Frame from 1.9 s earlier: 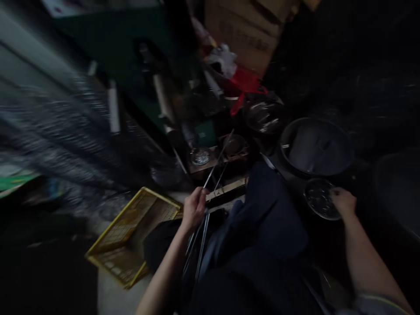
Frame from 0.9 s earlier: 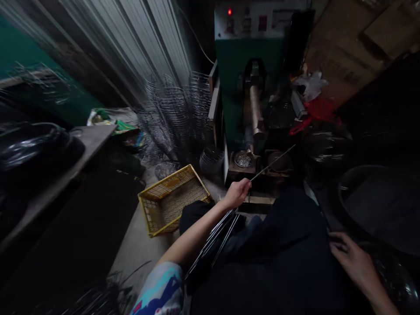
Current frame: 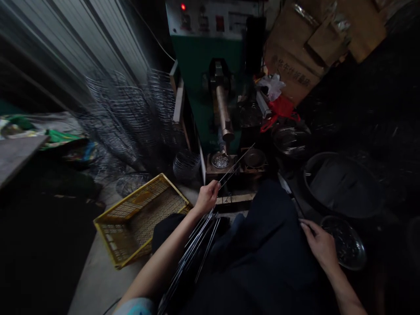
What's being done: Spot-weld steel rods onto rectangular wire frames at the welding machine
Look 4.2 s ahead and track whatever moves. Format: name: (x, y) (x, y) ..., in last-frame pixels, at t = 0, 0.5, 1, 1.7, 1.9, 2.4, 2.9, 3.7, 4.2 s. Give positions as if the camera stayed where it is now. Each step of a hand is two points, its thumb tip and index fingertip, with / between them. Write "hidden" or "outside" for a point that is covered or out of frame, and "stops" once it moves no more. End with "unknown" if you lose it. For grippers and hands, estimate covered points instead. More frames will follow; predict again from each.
rectangular wire frame with crossbar: (234, 171) (235, 169) (235, 165) (232, 166) (229, 165) (227, 165) (227, 162) stops
small metal pin: (304, 225) (301, 220) (294, 217) (234, 170) (230, 168) (228, 168) (228, 165) (227, 162) (228, 161)
left hand: (220, 186)/(220, 191) (219, 184)/(219, 191) (220, 183)/(220, 189) (215, 189)/(216, 192) (212, 188)/(213, 193) (213, 189)/(214, 194) (212, 188)/(214, 193) (211, 183)/(213, 189) (213, 181)/(214, 188)
right hand: (302, 226)/(298, 221) (304, 224)/(299, 220) (299, 221)/(297, 218) (237, 168)/(239, 174) (233, 166)/(234, 171) (230, 166)/(231, 170) (229, 164)/(231, 167) (228, 161)/(230, 164) (229, 159)/(231, 164)

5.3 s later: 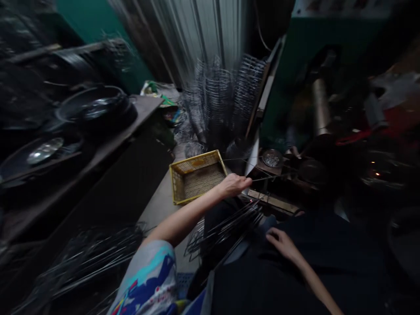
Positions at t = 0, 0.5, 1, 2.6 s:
rectangular wire frame with crossbar: (253, 175) (191, 170) hidden hidden
left hand: (244, 184)/(245, 183) (174, 177)/(178, 178) (191, 190)/(192, 196) (223, 243)/(217, 246)
right hand: (267, 235)/(266, 238) (263, 236)/(263, 239) (262, 235)/(262, 237) (408, 311)/outside

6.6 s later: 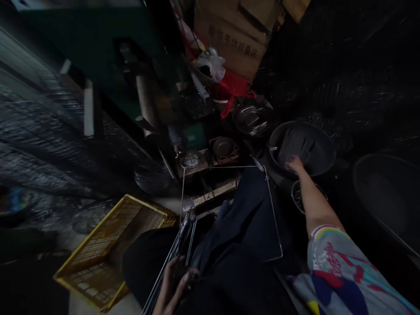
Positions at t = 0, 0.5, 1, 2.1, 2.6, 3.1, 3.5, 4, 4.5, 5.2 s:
rectangular wire frame: (228, 214) (238, 222) (226, 203) (217, 204) (207, 206) (202, 207) (201, 204) (198, 201) (198, 201) (173, 161)
straight steel rod: hidden (285, 180) (284, 173) (195, 214) (202, 207) (198, 205) (198, 203) (197, 201) (196, 201) (170, 161)
left hand: (189, 270)/(183, 255) (203, 270)/(202, 261) (195, 265)/(193, 238) (188, 269)/(182, 240) (174, 278)/(166, 247) (169, 286)/(159, 252) (169, 284)/(157, 253) (166, 283)/(157, 249) (168, 283)/(157, 249) (146, 219)/(138, 196)
right hand: (286, 161)/(291, 156) (294, 180)/(290, 175) (289, 187)/(289, 172) (220, 253)/(202, 232) (225, 251)/(208, 230) (227, 248)/(205, 232) (228, 245)/(205, 230) (225, 243)/(204, 227) (224, 244)/(203, 228) (199, 189)/(190, 170)

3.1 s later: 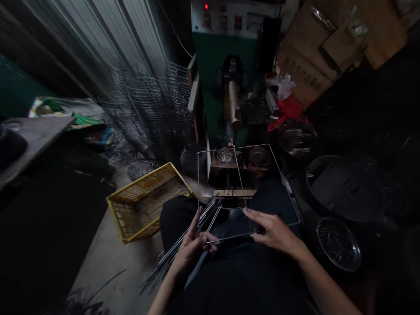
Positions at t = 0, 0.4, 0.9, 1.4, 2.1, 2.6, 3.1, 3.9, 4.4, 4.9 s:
rectangular wire frame: (245, 191) (244, 189) (243, 185) (243, 185) (235, 148) (228, 128) (229, 128) (231, 198) (232, 177) hidden
straight steel rod: (242, 188) (242, 187) (242, 185) (242, 184) (233, 147) (226, 125) (226, 126) (228, 198) (239, 183) hidden
left hand: (208, 236)/(199, 210) (207, 235)/(197, 211) (206, 232)/(198, 207) (209, 232)/(200, 207) (205, 180)/(199, 163) (202, 152)/(197, 139) (202, 150)/(197, 139) (187, 204)/(194, 189) unknown
right hand: (255, 234)/(244, 210) (255, 232)/(244, 209) (254, 229)/(243, 206) (254, 229)/(244, 206) (244, 177)/(243, 160) (240, 146)/(241, 133) (246, 140)/(249, 130) (273, 223)/(272, 225) (322, 205)/(319, 202) (328, 230)/(328, 229)

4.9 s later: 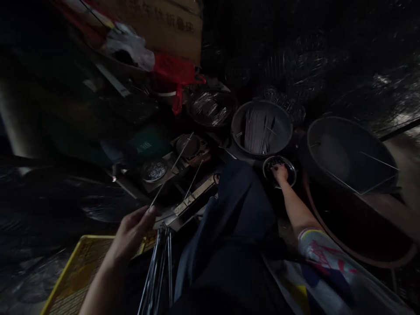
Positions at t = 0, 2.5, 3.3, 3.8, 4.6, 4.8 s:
rectangular wire frame: hidden (141, 196) (109, 201) (101, 197) (98, 198) (96, 197)
small metal pin: hidden hidden (113, 202) (106, 199) (103, 195) (101, 194)

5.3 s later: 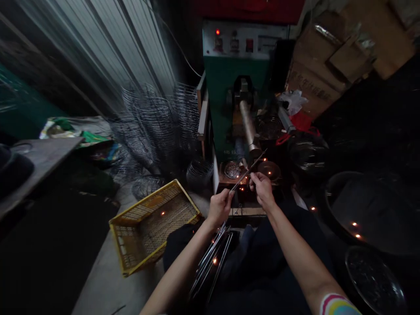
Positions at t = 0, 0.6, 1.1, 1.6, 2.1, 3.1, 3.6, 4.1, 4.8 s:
rectangular wire frame: (247, 173) (251, 170) (217, 197) (145, 222) hidden hidden hidden hidden hidden
rectangular wire frame: hidden hidden hidden hidden hidden hidden (191, 248) (191, 245) (291, 266)
left hand: (233, 193)/(231, 201) (235, 185)/(235, 193) (213, 210)/(208, 212) (120, 234)/(124, 233) (153, 267)/(150, 278) unknown
right hand: (251, 173)/(253, 180) (256, 172)/(256, 179) (245, 265)/(244, 265) (246, 260)/(247, 262) (244, 258)/(244, 259) (353, 223)/(352, 222) unknown

